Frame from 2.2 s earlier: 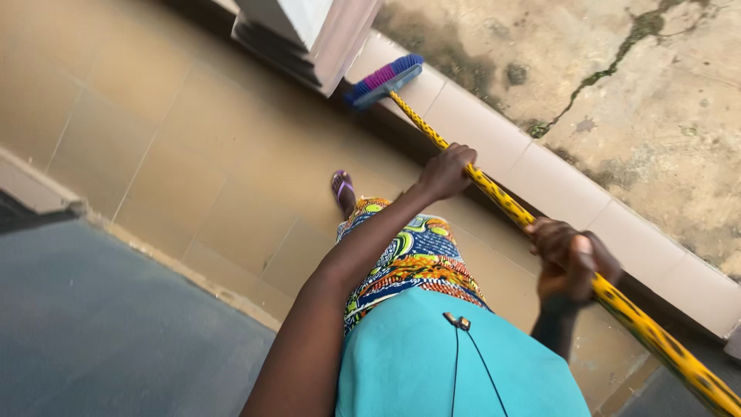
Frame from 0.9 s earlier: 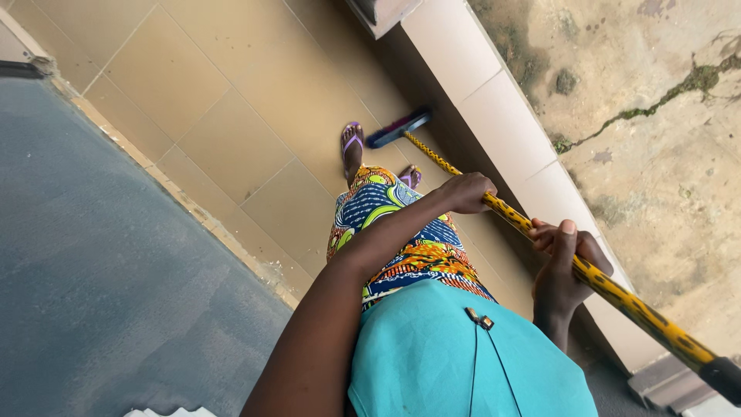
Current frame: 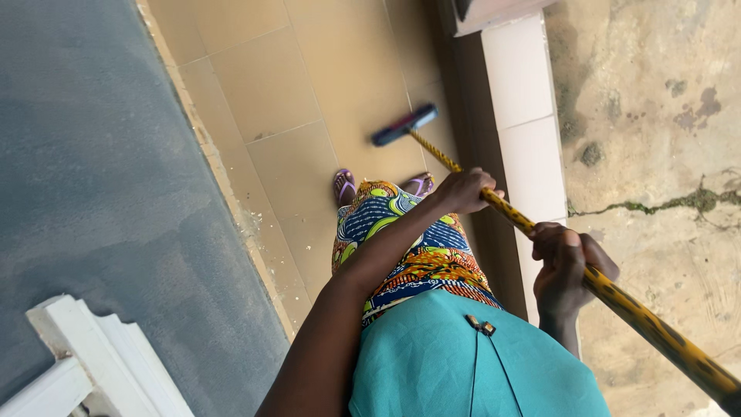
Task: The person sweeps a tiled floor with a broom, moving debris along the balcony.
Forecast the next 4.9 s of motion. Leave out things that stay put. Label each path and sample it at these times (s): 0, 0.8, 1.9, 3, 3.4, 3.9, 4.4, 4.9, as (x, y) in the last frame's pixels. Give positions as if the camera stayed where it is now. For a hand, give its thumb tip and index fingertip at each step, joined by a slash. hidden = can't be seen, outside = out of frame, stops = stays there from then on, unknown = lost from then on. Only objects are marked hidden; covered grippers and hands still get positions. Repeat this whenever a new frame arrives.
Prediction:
broom with yellow patterned handle and blue head: (496, 202) (463, 212) (372, 175) (337, 214) (345, 241) (289, 234) (295, 253) (314, 260)
left hand: (502, 194)/(483, 194) (454, 205)/(450, 203) (381, 168)/(371, 150) (346, 193)/(333, 180) (366, 211)/(357, 213) (306, 207)/(294, 203) (319, 217)/(313, 223) (337, 241)/(325, 239)
right hand: (571, 229)/(551, 257) (529, 246)/(514, 274) (390, 206)/(387, 217) (326, 249)/(332, 254) (342, 289)/(348, 292) (271, 284)/(284, 272) (276, 301)/(277, 290) (288, 297)/(295, 299)

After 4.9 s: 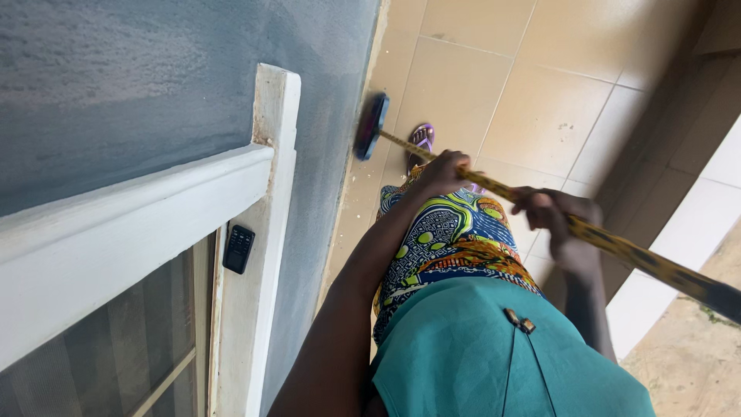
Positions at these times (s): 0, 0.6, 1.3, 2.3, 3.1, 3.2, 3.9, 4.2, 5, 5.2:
broom with yellow patterned handle and blue head: (486, 183) (478, 151) (496, 131) (508, 174) (515, 149) (516, 147) (555, 175) (558, 192) (548, 211) (521, 166)
left hand: (470, 182)/(460, 174) (470, 152)/(462, 147) (490, 127)/(489, 116) (484, 169)/(482, 164) (496, 143)/(493, 129) (498, 142)/(496, 121) (532, 171)/(534, 162) (534, 188)/(536, 178) (530, 213)/(526, 209) (518, 164)/(511, 159)
right hand: (539, 194)/(519, 202) (562, 161)/(548, 196) (573, 166)/(548, 184) (593, 191)/(573, 216) (584, 179)/(560, 186) (573, 168)/(551, 172) (647, 215)/(617, 225) (639, 218)/(608, 230) (599, 218)/(576, 222) (540, 185)/(531, 183)

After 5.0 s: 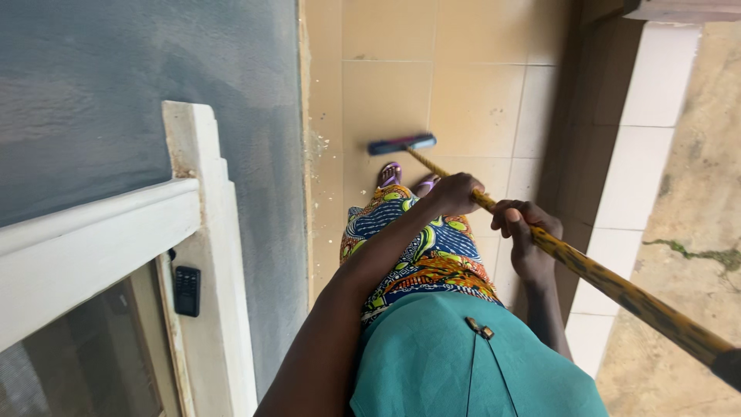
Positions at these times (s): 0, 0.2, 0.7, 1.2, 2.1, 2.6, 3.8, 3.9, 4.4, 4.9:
broom with yellow patterned handle and blue head: (484, 202) (445, 166) (396, 206) (450, 175) (499, 159) (568, 205) (577, 181) (577, 202) (601, 210) (580, 216)
left hand: (480, 202)/(476, 198) (452, 159)/(445, 156) (404, 198)/(396, 197) (448, 166)/(445, 160) (482, 153)/(487, 140) (547, 197)/(533, 194) (543, 174)/(553, 165) (540, 194)/(548, 186) (562, 204)/(561, 193) (556, 214)/(549, 204)
right hand: (511, 208)/(496, 214) (449, 189)/(444, 187) (393, 221)/(394, 223) (465, 194)/(456, 194) (522, 172)/(514, 175) (636, 223)/(612, 244) (633, 201)/(608, 209) (634, 222)/(610, 231) (681, 236)/(647, 242) (642, 239)/(619, 233)

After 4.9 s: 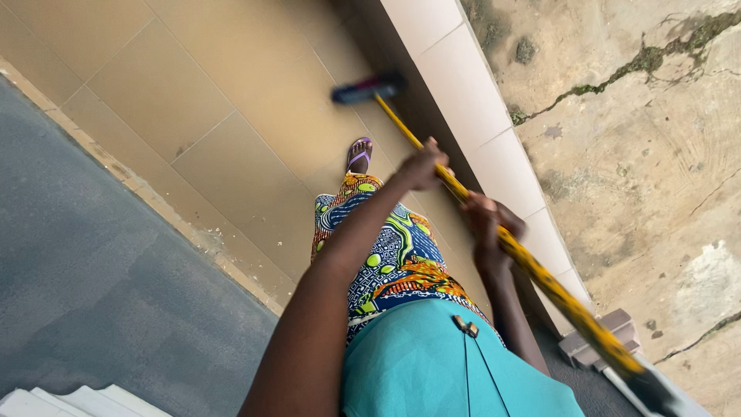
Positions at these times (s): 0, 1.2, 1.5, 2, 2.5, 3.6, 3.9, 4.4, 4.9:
broom with yellow patterned handle and blue head: (452, 182) (501, 254) (451, 230) (485, 265) (426, 243) (422, 257) (431, 245) (487, 249) (466, 222)
left hand: (449, 173)/(437, 167) (490, 239)/(483, 234) (442, 206)/(440, 199) (481, 248)/(467, 244) (428, 228)/(421, 216) (426, 240)/(423, 229) (430, 216)/(420, 215) (481, 236)/(479, 218) (462, 204)/(456, 192)
right hand: (488, 202)/(471, 203) (551, 291)/(525, 296) (471, 259)/(461, 257) (525, 305)/(506, 310) (441, 277)/(437, 281) (429, 292)/(430, 299) (448, 288)/(445, 288) (520, 283)/(505, 293) (491, 261)/(478, 256)

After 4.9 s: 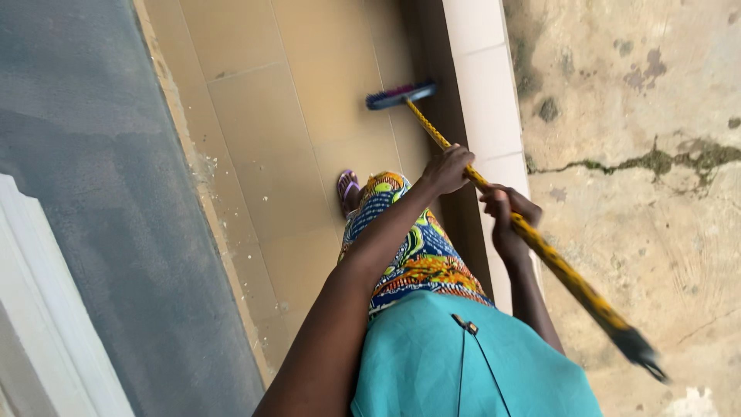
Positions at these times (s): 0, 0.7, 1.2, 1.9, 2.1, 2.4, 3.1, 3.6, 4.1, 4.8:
broom with yellow patterned handle and blue head: (476, 177) (481, 225) (421, 187) (371, 172) (372, 186) (390, 222) (327, 199) (282, 199) (297, 227) (317, 197)
left hand: (471, 176)/(469, 164) (479, 226)/(473, 222) (423, 183)/(418, 175) (380, 165)/(373, 150) (380, 179)/(374, 166) (401, 218)/(396, 212) (346, 191)/(335, 181) (303, 183)/(294, 175) (319, 208)/(314, 206) (332, 184)/(324, 177)
right hand: (500, 190)/(486, 191) (509, 229)/(490, 240) (425, 197)/(420, 201) (362, 195)/(366, 195) (362, 202)/(362, 202) (384, 234)/(382, 235) (308, 215)/(315, 218) (255, 234)/(265, 230) (263, 264)/(272, 264) (292, 220)/(301, 223)

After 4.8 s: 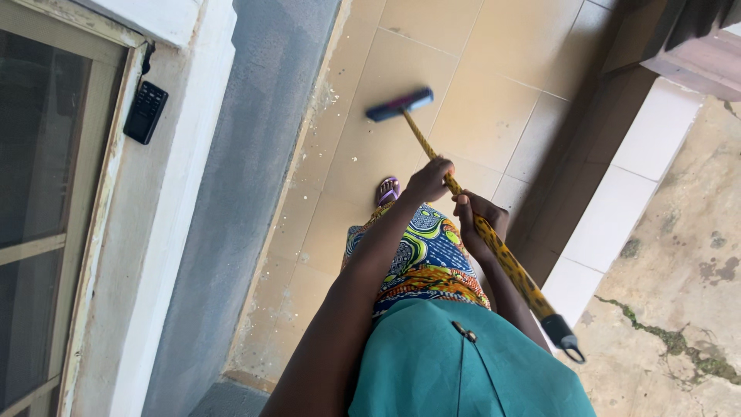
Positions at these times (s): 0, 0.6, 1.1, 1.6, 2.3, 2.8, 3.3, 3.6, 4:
broom with yellow patterned handle and blue head: (454, 186) (461, 185) (411, 184) (417, 184) (397, 209) (412, 156) (386, 207) (420, 180) (376, 205)
left hand: (448, 183)/(448, 173) (457, 178)/(454, 175) (411, 184)/(409, 166) (417, 180)/(418, 167) (410, 197)/(399, 199) (436, 142)/(427, 142) (398, 191)/(392, 196) (433, 165)/(428, 163) (387, 191)/(381, 194)
right hand: (463, 193)/(457, 200) (470, 200)/(464, 202) (412, 198)/(410, 201) (416, 204)/(412, 201) (392, 228)/(387, 226) (391, 193)/(398, 199) (385, 238)/(384, 232) (424, 211)/(427, 224) (367, 225)/(365, 230)

